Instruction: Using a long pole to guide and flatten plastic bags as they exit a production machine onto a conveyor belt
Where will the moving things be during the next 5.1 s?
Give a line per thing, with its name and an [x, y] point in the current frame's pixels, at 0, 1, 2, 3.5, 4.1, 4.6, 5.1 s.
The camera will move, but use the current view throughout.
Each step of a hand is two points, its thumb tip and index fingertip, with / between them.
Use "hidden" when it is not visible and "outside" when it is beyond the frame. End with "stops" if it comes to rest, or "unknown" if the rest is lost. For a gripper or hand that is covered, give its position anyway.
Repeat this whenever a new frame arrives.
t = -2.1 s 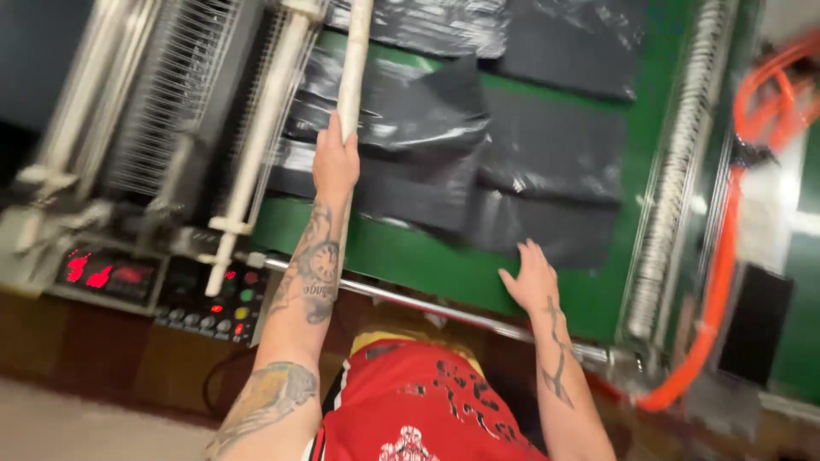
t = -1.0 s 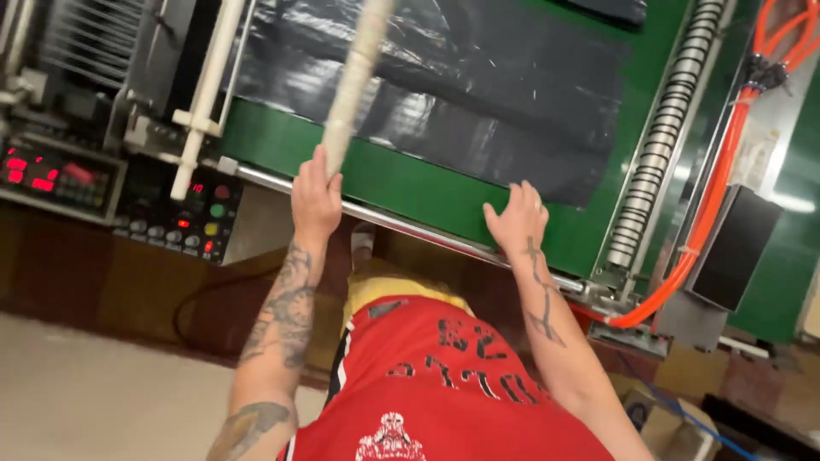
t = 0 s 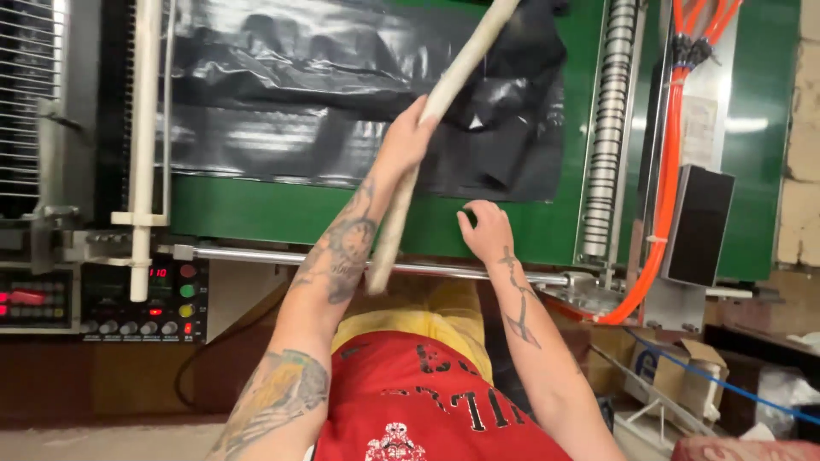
long white wrapped pole: [443, 95] [199, 118] [357, 155] [277, 119] [262, 101] [243, 98] [221, 20]
left hand: [434, 116]/[425, 94] [226, 180]/[193, 160] [320, 247]/[309, 217] [270, 242]/[248, 219] [266, 240]/[239, 221] [261, 239]/[232, 224] [251, 93]/[217, 69]
right hand: [458, 214]/[464, 208] [452, 227]/[468, 199] [454, 218]/[470, 197] [460, 272]/[488, 284] [457, 272]/[485, 290] stops

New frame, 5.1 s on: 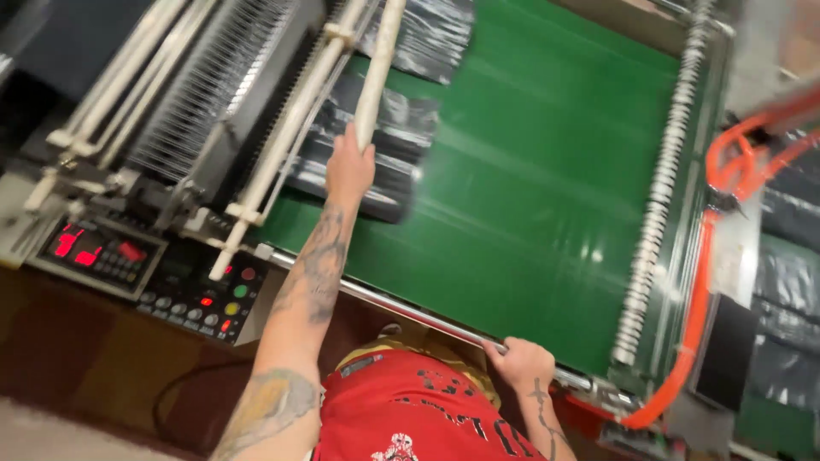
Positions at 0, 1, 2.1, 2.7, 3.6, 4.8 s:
long white wrapped pole: [372, 96] [380, 160] [317, 130] [533, 173] [330, 148] [479, 180]
left hand: [371, 146]/[354, 125] [340, 250]/[329, 224] [321, 179]/[298, 151] [535, 184]/[531, 171] [337, 207]/[317, 185] [450, 221]/[449, 193]
right hand: [483, 340]/[508, 365] [486, 315]/[505, 309] [475, 286]/[503, 267] [495, 277]/[505, 285] [498, 283]/[514, 270] [505, 283]/[517, 272]

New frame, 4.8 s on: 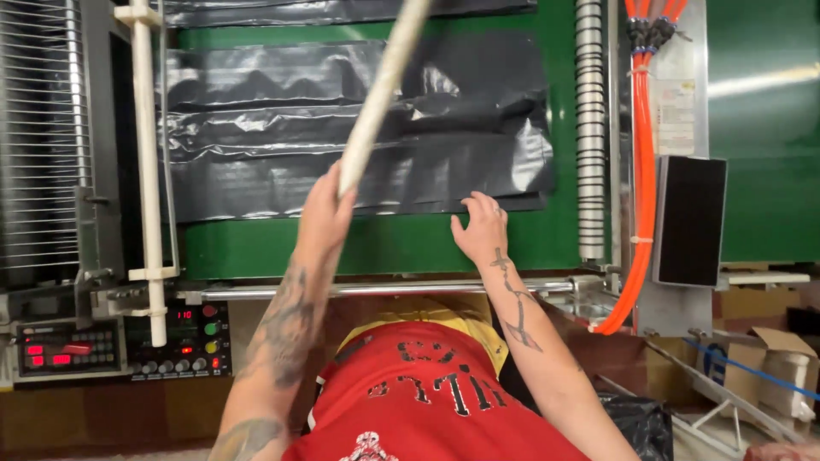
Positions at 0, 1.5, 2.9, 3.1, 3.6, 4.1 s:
long white wrapped pole: [365, 132] [465, 122] [483, 124] [503, 138] [393, 164] [276, 196]
left hand: [354, 193]/[340, 162] [457, 141]/[451, 120] [480, 136]/[463, 119] [498, 145]/[492, 134] [405, 263]/[381, 244] [295, 212]/[283, 216]
right hand: [455, 219]/[463, 203] [471, 292]/[478, 290] [649, 327]/[691, 295] [649, 336]/[703, 306] stops

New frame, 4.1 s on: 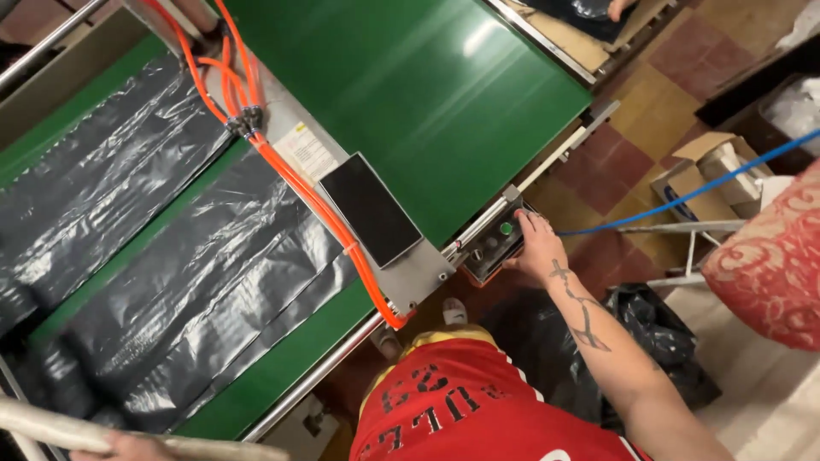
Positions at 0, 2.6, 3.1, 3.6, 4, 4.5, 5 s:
long white wrapped pole: [70, 433] [147, 299] [74, 452] [58, 363] [219, 204] [114, 382] outside
left hand: [99, 430]/[96, 439] [208, 342]/[178, 340] [166, 452]/outside [90, 368]/[67, 372] [213, 212]/[214, 203] [189, 422]/[158, 427] outside

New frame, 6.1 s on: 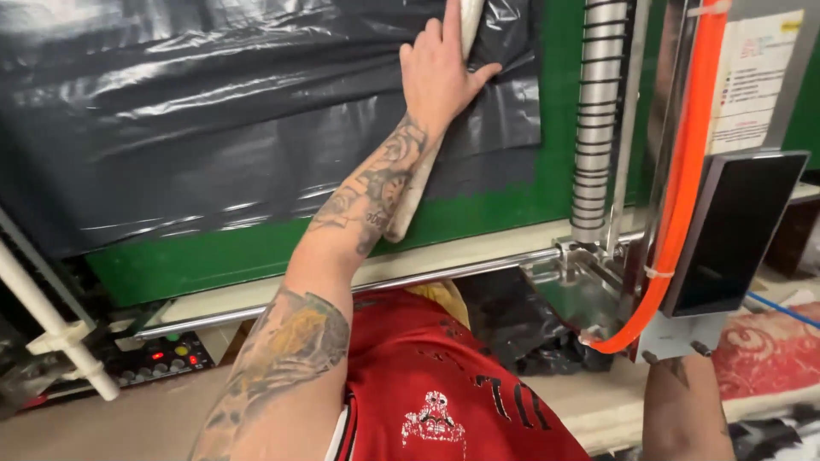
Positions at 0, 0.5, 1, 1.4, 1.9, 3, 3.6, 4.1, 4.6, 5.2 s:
long white wrapped pole: [464, 38] [434, 5] [273, 231] [262, 248] [215, 317] [7, 323] [26, 298] [7, 325] [92, 299] [41, 315]
left hand: [498, 68]/outside [449, 44]/outside [309, 300]/[272, 298] [309, 289]/[269, 288] [323, 369]/[289, 341] [187, 307]/[200, 300] [179, 304]/[195, 308] [193, 295]/[197, 291] [190, 300]/[191, 294] [188, 301]/[186, 296]
right hand: [586, 380]/[614, 363] [634, 279]/[658, 256] [635, 287]/[681, 252] [622, 280]/[642, 270] [400, 388]/[397, 335] [208, 375]/[174, 338] [269, 374]/[243, 352] [220, 376]/[183, 361] [274, 367]/[244, 350] [227, 366]/[186, 351]

